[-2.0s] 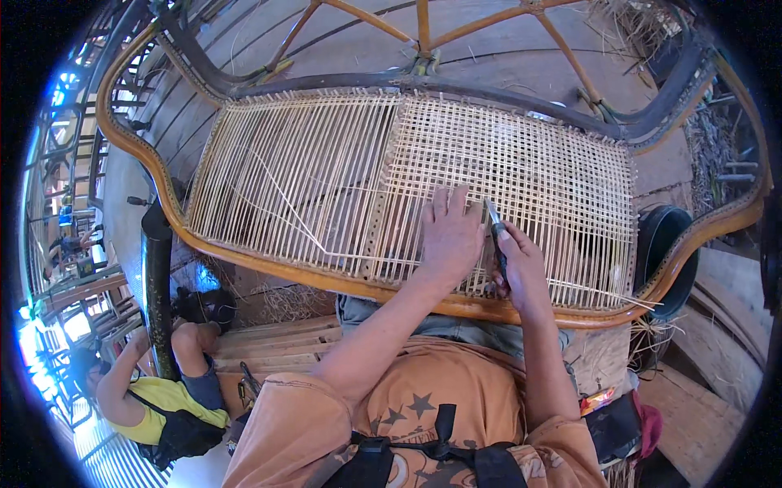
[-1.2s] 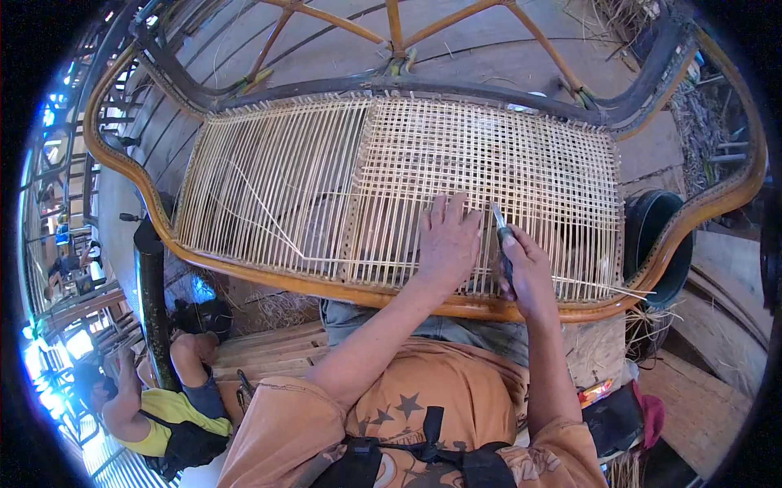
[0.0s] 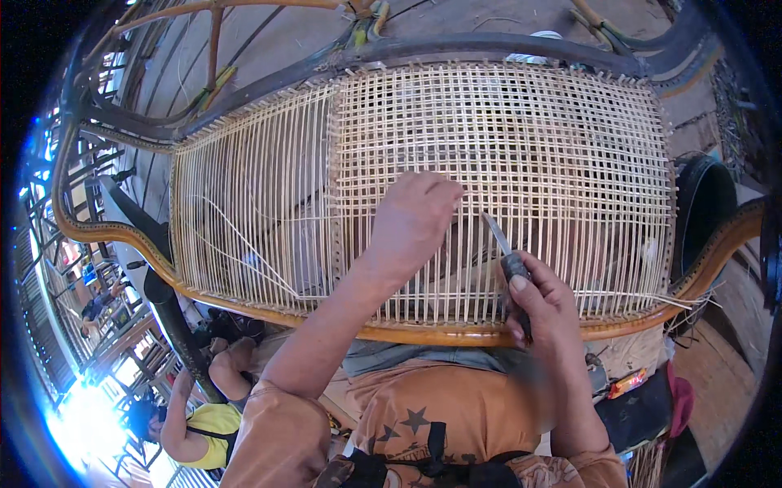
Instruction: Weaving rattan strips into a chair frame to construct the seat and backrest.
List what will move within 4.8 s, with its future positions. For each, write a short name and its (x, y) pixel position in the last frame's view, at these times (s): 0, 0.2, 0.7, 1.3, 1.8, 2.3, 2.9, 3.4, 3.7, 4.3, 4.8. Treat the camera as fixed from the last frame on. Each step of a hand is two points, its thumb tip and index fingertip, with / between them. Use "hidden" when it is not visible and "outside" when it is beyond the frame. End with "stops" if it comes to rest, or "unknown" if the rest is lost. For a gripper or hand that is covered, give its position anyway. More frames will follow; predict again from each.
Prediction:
small knife with dark handle: (510, 260) (502, 257) (519, 253) (571, 271) (572, 265) (545, 271) (504, 247) (576, 213) (568, 201) (570, 200) (575, 203)
left hand: (450, 201)/(456, 190) (460, 208)/(467, 198) (460, 215)/(472, 204) (506, 270)/(509, 233) (509, 278)/(503, 231) (405, 251)/(387, 217) (443, 228)/(412, 187) (525, 259)/(509, 216) (541, 260)/(525, 216) (552, 248)/(535, 210) (554, 251)/(537, 211)
right hand: (516, 278)/(509, 259) (507, 271)/(500, 256) (525, 276)/(526, 250) (582, 293)/(582, 267) (586, 269)/(585, 253) (564, 269)/(564, 258) (506, 276)/(513, 245) (580, 234)/(576, 213) (583, 211)/(571, 199) (581, 216)/(568, 202) (585, 213)/(574, 201)

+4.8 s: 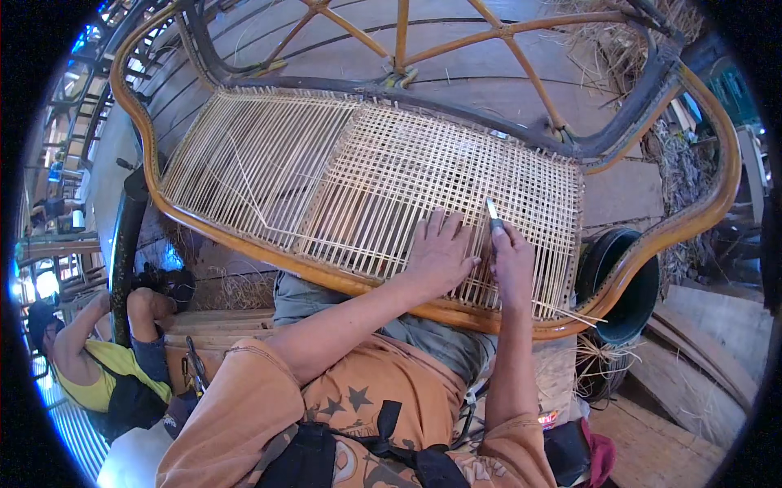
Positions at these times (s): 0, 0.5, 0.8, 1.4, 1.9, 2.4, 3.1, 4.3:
small knife with dark handle: (495, 223) (502, 241) (502, 234) (532, 234) (528, 228) (525, 237) (545, 237) (582, 285)
left hand: (473, 258)/(465, 227) (482, 259)/(477, 228) (483, 258)/(480, 225) (496, 263)/(494, 231) (503, 267)/(500, 235) (500, 269)/(499, 235) (513, 273)/(512, 239) (503, 272)/(505, 239)
right hand: (501, 229)/(495, 224) (511, 250)/(509, 240) (509, 234)/(510, 236) (540, 239)/(540, 235) (532, 231)/(535, 231) (532, 239)/(535, 237) (556, 242)/(554, 240) (594, 303)/(583, 304)

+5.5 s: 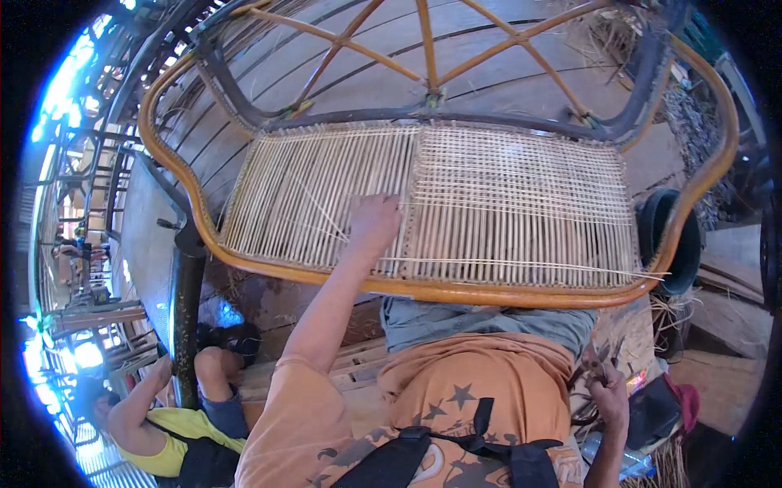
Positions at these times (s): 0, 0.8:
black loop-handled shears: (596, 372) (452, 276)
right hand: (587, 386)/(583, 369) (419, 239)/(434, 267)

